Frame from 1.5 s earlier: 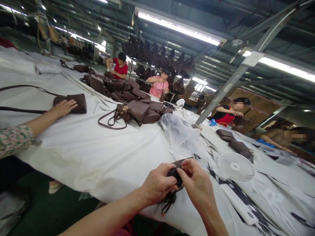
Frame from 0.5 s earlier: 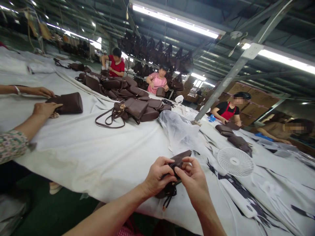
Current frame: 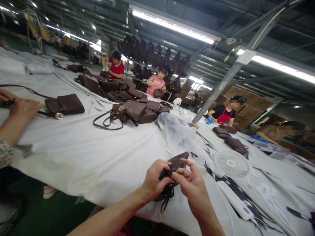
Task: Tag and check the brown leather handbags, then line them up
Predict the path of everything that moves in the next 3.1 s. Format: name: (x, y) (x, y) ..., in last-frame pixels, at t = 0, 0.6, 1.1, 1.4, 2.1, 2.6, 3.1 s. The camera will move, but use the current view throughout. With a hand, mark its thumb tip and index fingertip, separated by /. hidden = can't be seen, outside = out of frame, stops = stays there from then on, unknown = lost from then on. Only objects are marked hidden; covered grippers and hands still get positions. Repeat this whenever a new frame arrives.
brown leather handbag: (172, 174) (171, 174) (171, 175) (174, 174) (172, 175) (174, 174) (166, 175)
left hand: (174, 178)/(171, 172) (175, 176)/(175, 175) (175, 177)/(174, 172) (176, 184)/(174, 163) (167, 174)/(169, 163) (165, 171)/(167, 164) (169, 170)/(171, 157)
right hand: (174, 172)/(180, 162) (181, 167)/(179, 167) (183, 166)/(180, 172) (179, 168)/(182, 179) (167, 166)/(169, 176) (162, 163)/(163, 172) (175, 172)/(170, 156)

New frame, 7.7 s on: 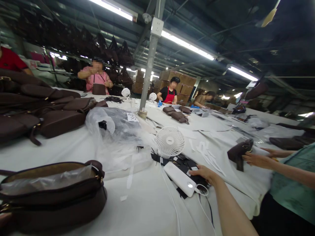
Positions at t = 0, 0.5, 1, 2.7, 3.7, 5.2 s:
bunch of black hang tags: (196, 175) (202, 173) (202, 172) (191, 181) (140, 186) (140, 186)
right hand: (188, 173)/(190, 171) (196, 171)/(198, 169) (197, 172)/(199, 169) (203, 183)/(196, 170) (203, 183)/(205, 183) outside

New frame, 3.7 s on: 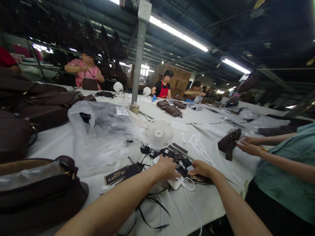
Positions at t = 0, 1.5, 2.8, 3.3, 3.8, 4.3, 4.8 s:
brown leather handbag with open top: (39, 197) (39, 197) (31, 206) (4, 228) (12, 227) (17, 220) (30, 214)
black Deluxity hang tag: (197, 178) hidden outside outside outside outside outside
right hand: (190, 174)/(192, 174) outside outside outside outside outside outside

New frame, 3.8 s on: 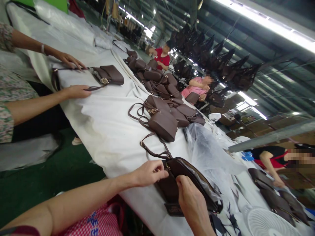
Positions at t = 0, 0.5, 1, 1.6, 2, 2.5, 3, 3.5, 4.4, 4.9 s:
black Deluxity hang tag: (174, 210) (175, 209) (175, 209) (180, 176) (181, 175) (183, 177) (179, 171) (158, 177) (160, 176) (162, 173)
left hand: (169, 177)/(163, 176) (159, 148)/(166, 169) (152, 184)/(153, 188) (167, 164)/(171, 161) (171, 160)/(173, 159) (173, 153)/(171, 153) (172, 158)/(173, 159) (161, 153)/(163, 153) (168, 153)/(168, 151) (167, 154)/(165, 152)
right hand: (180, 182)/(176, 183) (181, 182)/(176, 184) (183, 181)/(177, 183) (179, 155)/(177, 154) (180, 153)/(176, 150) (180, 153)/(176, 150) (177, 155)/(174, 149) (168, 153)/(165, 154) (170, 151)/(170, 155) (173, 149)/(173, 153)

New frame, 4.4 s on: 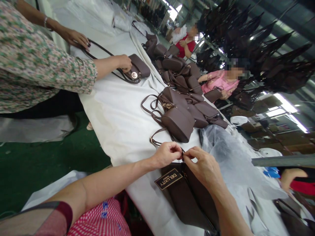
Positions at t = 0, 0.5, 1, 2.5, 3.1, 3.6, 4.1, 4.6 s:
brown leather handbag with open top: (191, 198) (193, 198) (204, 202) (189, 189) (192, 193) (195, 203) (205, 209) (205, 209)
black Deluxity hang tag: (169, 179) (172, 175) (162, 178) (172, 146) (168, 149) (156, 153) (149, 183) (149, 183)
left hand: (182, 157)/(182, 154) (181, 158)/(179, 155) (180, 155)/(177, 151) (172, 144)/(172, 141) (169, 148)/(172, 137) (150, 152)/(147, 151) (161, 162)/(168, 156) (155, 141)/(154, 141)
right hand: (185, 155)/(184, 159) (188, 153)/(187, 157) (173, 181)/(163, 170) (182, 148)/(176, 144) (173, 153)/(174, 143) (200, 174)/(191, 161) (200, 180)/(192, 170) (190, 171)/(190, 159)

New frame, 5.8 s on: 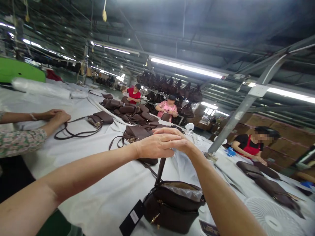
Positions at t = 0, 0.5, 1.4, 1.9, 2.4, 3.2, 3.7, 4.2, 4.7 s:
brown leather handbag with open top: (173, 207) (172, 205) (172, 215) (172, 209) (171, 204) (176, 203) (169, 206) (166, 210) (168, 203)
black Deluxity hang tag: (132, 218) (132, 214) (129, 227) (131, 219) (132, 213) (138, 209) (134, 207) (133, 215) (134, 207)
left hand: (173, 150)/(186, 145) (146, 139)/(148, 143) (180, 141)/(178, 142) (186, 146)/(185, 142) (179, 151)/(177, 157) (159, 140)/(158, 145) (181, 171)/(179, 169) (179, 162)/(175, 160) (184, 166)/(181, 164)
right hand: (160, 135)/(157, 135) (194, 146)/(198, 150) unknown

